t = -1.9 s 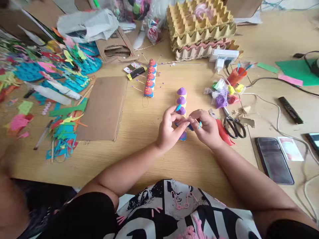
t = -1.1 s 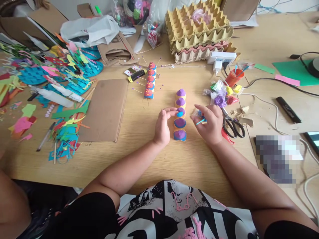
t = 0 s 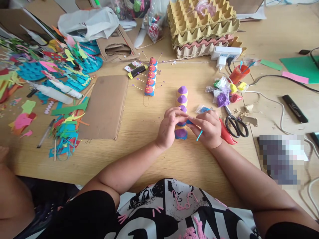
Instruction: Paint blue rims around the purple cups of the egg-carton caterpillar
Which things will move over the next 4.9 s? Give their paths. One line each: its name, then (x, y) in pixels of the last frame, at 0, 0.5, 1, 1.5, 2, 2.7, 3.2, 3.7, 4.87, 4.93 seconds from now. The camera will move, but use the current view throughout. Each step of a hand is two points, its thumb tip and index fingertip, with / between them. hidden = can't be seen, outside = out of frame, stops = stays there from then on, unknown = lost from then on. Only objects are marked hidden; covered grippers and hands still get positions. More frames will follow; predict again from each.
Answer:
small piece of blue clay: (188, 122) (189, 118) (193, 116) (191, 117) (189, 118) hidden hidden hidden (186, 114) (185, 115)
thin blue sculpting tool: (199, 135) (199, 125) (202, 122) (200, 125) (195, 126) (198, 121) (196, 109) (194, 119) stops
left hand: (171, 116)/(191, 121) (182, 114)/(185, 111) (188, 119)/(187, 112) (169, 111)/(188, 113) (164, 109)/(190, 118) (167, 111)/(192, 121) (182, 114)/(188, 120) (172, 108)/(185, 113) (160, 105)/(189, 110) (160, 105)/(190, 110)
right hand: (187, 123)/(185, 119) (192, 118)/(188, 121) (195, 114)/(192, 120) (188, 119)/(188, 118) (184, 120)/(188, 121) (187, 117)/(193, 112) (188, 108)/(187, 103) (181, 118)/(182, 118) (185, 115)/(186, 117) (184, 116)/(185, 117)

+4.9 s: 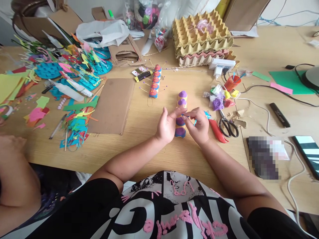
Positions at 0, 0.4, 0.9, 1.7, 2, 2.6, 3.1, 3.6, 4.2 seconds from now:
small piece of blue clay: (184, 115) (186, 112) (186, 113) (184, 114) (184, 113) (191, 111) (187, 114) (185, 114) (183, 116)
thin blue sculpting tool: (193, 118) (200, 112) (199, 112) (200, 117) (197, 115) (205, 114) (200, 116) (195, 116) (193, 118)
left hand: (164, 105)/(188, 111) (168, 109)/(190, 114) (172, 110)/(188, 113) (184, 116)/(186, 111) (181, 113)/(181, 113) (174, 106)/(177, 106) (185, 114)/(184, 114) (183, 112)/(182, 113) (183, 112)/(182, 115)
right hand: (183, 115)/(184, 116) (188, 109)/(188, 109) (187, 109)/(187, 108) (186, 112)/(185, 118) (182, 116)/(182, 110) (194, 105)/(192, 118) (188, 110)/(187, 120) (184, 113)/(185, 117) (184, 114)/(185, 119)

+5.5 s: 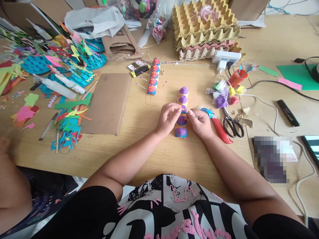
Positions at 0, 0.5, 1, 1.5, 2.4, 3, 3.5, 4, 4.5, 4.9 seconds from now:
thin blue sculpting tool: (198, 118) (195, 117) (202, 117) (199, 115) (198, 116) (199, 114) (203, 114) stops
left hand: (182, 109)/(183, 112) (183, 110)/(180, 115) (176, 106)/(181, 112) (184, 111)/(185, 112) (183, 111)/(182, 113) (186, 114)/(184, 112) (183, 111)/(182, 110) (180, 107)/(181, 115) (184, 110)/(182, 109) (181, 108)/(181, 112)
right hand: (187, 111)/(187, 122) (181, 116)/(181, 112) (189, 109)/(189, 120) (186, 110)/(188, 119) (183, 113)/(182, 112) (185, 113)/(188, 115) (186, 111)/(185, 111) (189, 108)/(187, 119) (186, 109)/(186, 112) (190, 107)/(188, 118)

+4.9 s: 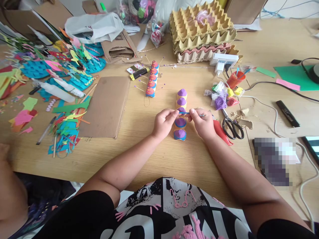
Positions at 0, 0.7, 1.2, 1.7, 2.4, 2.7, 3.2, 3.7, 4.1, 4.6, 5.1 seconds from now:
left hand: (179, 110)/(180, 114) (182, 112)/(181, 111) (180, 111)/(180, 116) (185, 115)/(182, 111) (180, 111)/(180, 111) (186, 118)/(182, 110) (181, 112)/(182, 109) (181, 111)/(181, 113) (178, 110)/(181, 117) (184, 116)/(183, 111) (182, 113)/(182, 112)
right hand: (189, 109)/(187, 120) (183, 114)/(183, 111) (183, 113)/(182, 115) (186, 110)/(186, 119) (181, 116)/(181, 111) (184, 112)/(183, 111) (184, 113)/(183, 109) (185, 112)/(183, 113) (188, 110)/(186, 121) (185, 112)/(186, 117) (183, 114)/(183, 116)

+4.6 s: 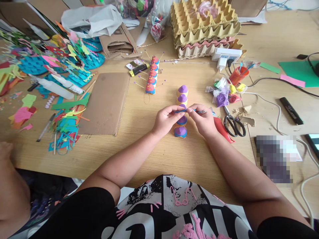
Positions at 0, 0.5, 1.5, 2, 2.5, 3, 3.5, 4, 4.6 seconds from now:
left hand: (185, 113)/(184, 109) (183, 110)/(182, 109) (181, 107)/(181, 107) (182, 109)/(182, 107) (183, 110)/(181, 105) (182, 109)/(181, 104) (181, 108)/(179, 112) (183, 109)/(181, 106) (181, 107)/(179, 107)

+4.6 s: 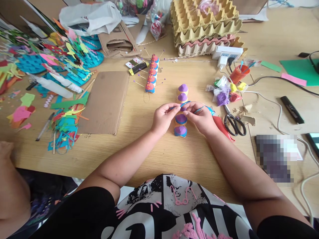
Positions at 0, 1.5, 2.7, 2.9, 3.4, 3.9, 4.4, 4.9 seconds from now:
left hand: (181, 106)/(180, 106) (179, 105)/(181, 109) (179, 105)/(181, 108) (178, 103)/(180, 109) (184, 108)/(181, 105) (182, 106)/(178, 100) (177, 103)/(176, 101) (176, 103)/(173, 101)
right hand: (183, 112)/(183, 108) (185, 108)/(184, 115) (188, 105)/(184, 116) (189, 104)/(184, 117) (185, 107)/(185, 112) (185, 105)/(186, 110) (187, 104)/(187, 109) (188, 103)/(187, 110)

